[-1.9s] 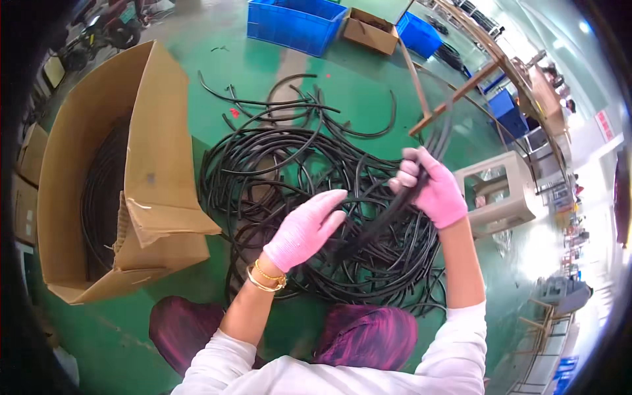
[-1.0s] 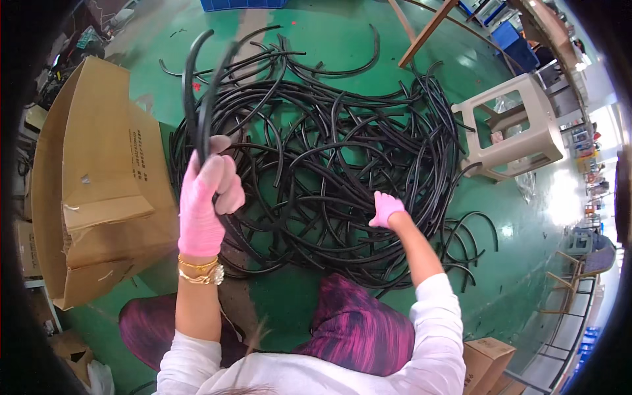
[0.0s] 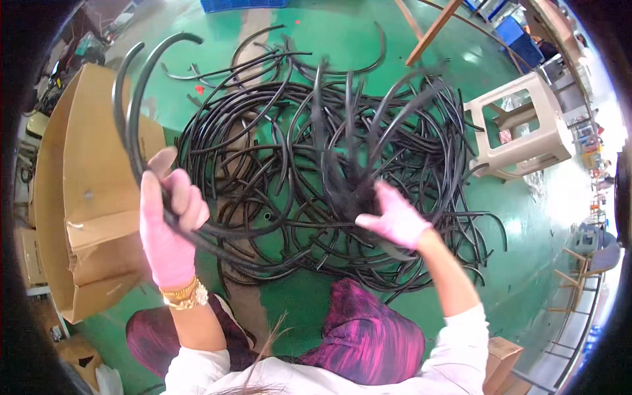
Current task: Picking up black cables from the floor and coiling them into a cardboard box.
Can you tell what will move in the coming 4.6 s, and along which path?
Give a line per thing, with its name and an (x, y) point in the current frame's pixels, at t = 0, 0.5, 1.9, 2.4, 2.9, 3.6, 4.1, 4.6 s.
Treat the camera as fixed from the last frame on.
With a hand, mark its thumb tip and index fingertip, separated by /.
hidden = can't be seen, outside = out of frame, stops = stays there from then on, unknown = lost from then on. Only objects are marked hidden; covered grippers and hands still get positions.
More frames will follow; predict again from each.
bundle of black cables: (163, 202) (198, 196) (266, 196) hidden hidden (123, 222) (217, 199) (235, 190)
left hand: (143, 178)/(170, 150) (209, 189)/(218, 176) (281, 196)/(286, 194) unknown
right hand: (361, 223)/(375, 186) (324, 230)/(343, 200) (288, 187)/(301, 181) (357, 233)/(362, 221) (326, 211)/(328, 206) (343, 148)/(347, 144) (356, 160)/(355, 151) (273, 248)/(277, 197)

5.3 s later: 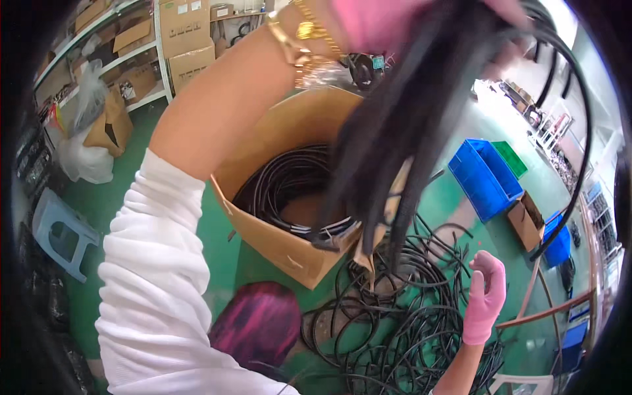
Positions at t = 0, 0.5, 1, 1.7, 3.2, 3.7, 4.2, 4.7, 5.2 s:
bundle of black cables: (434, 79) (289, 175) (271, 179) (273, 161) hidden hidden hidden hidden hidden
bundle of black cables: hidden hidden hidden hidden hidden (485, 380) (467, 375) (449, 370) (394, 335)
left hand: (522, 19)/(514, 50) (302, 138)/(302, 145) (289, 163)/(286, 162) (299, 136)/(304, 114) unknown
right hand: (476, 274)/(479, 258) (379, 212)/(382, 194) (300, 253)/(306, 254) (357, 184)/(368, 184) (403, 372)/(407, 371) (468, 388)/(469, 385) outside (443, 378)/(451, 374) (393, 347)/(396, 346)

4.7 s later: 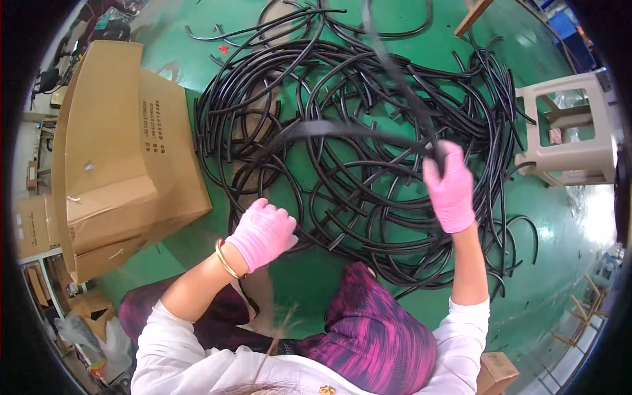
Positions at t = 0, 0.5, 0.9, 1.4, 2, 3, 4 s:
bundle of black cables: (420, 138) (324, 150) (386, 141) (411, 165) (440, 165) (376, 134) (409, 151)
left hand: (286, 241)/(278, 230) (312, 173)/(310, 170) (333, 189)/(327, 185) (269, 151)/(262, 148) (270, 97)/(267, 82) (342, 157)/(337, 144) (430, 167)/(398, 88)
right hand: (425, 157)/(432, 143) (338, 163)/(341, 157) (372, 157)/(369, 155) (402, 171)/(390, 160) (419, 189)/(426, 146) (394, 144)/(367, 107) (385, 194)/(369, 134)

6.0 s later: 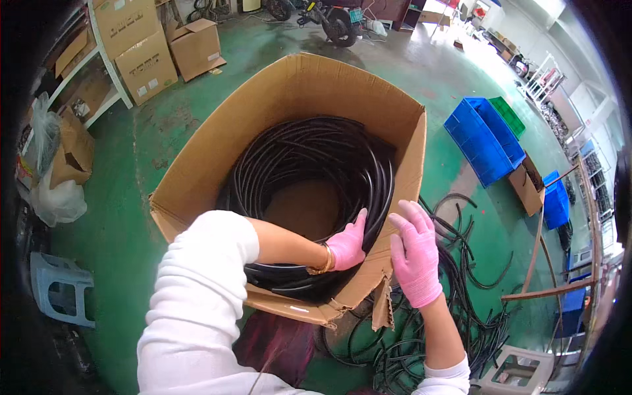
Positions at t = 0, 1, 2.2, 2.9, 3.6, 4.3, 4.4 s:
bundle of black cables: hidden hidden (419, 345) (452, 357) (439, 346) (441, 356) (431, 361)
left hand: (362, 253)/(361, 210) (451, 214)/(471, 183) (410, 350)/(412, 343) (463, 347)/(453, 356) (457, 322)/(457, 333) (446, 353)/(446, 358) (447, 353)/(444, 354)
right hand: (395, 240)/(394, 219) (434, 378)/(437, 374) (430, 368)/(423, 365) (427, 374)/(427, 363) outside (443, 393)/(441, 390) (435, 392)/(434, 386)

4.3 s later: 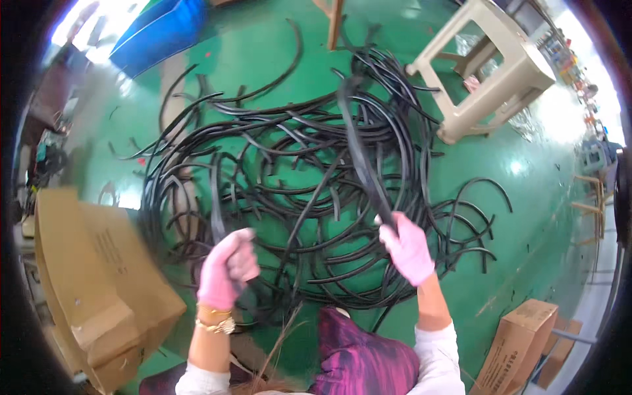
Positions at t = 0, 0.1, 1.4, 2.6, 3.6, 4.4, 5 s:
bundle of black cables: (227, 252) (253, 256) (230, 236) (207, 266) (192, 288) stops
small bunch of black cables: hidden hidden hidden hidden (430, 197) (558, 219) (469, 200)
left hand: (232, 237)/(246, 238) (250, 224)/(274, 216) (242, 273)/(239, 235) (192, 256)/(206, 213) (171, 274)/(168, 228) (161, 267)/(163, 253) (169, 258)/(175, 227)
right hand: (382, 228)/(381, 222) (343, 261)/(345, 246) (209, 227)/(221, 213) (310, 203)/(308, 176) (429, 198)/(435, 195) (579, 204)/(576, 197) (465, 192)/(475, 198)

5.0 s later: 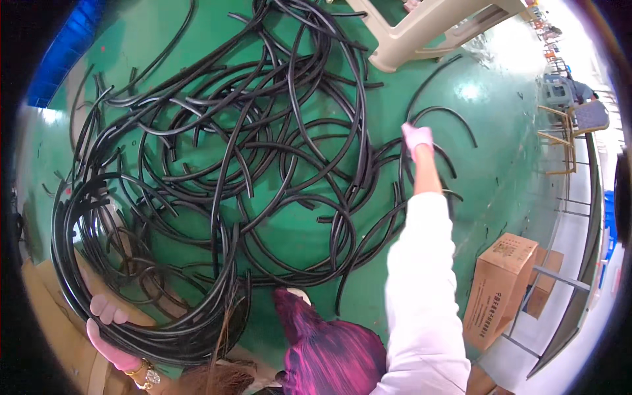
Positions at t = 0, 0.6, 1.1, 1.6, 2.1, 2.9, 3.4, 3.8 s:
bundle of black cables: (128, 331) (125, 344) (125, 352) (127, 357) (127, 362) (103, 351) hidden hidden
small bunch of black cables: (410, 133) (464, 226) (484, 263) (399, 261) (390, 263) (462, 264) hidden hidden
left hand: (92, 319)/(87, 276) (92, 337)/(81, 293) (100, 349)/(88, 315) (108, 357)/(85, 306) (107, 365)/(84, 313) (117, 375)/(100, 318) unknown
right hand: (404, 125)/(417, 130) (457, 224)/(466, 219) (472, 257)/(472, 266) (392, 253)/(391, 258) (392, 244)/(387, 248) (494, 243)/(490, 201) unknown

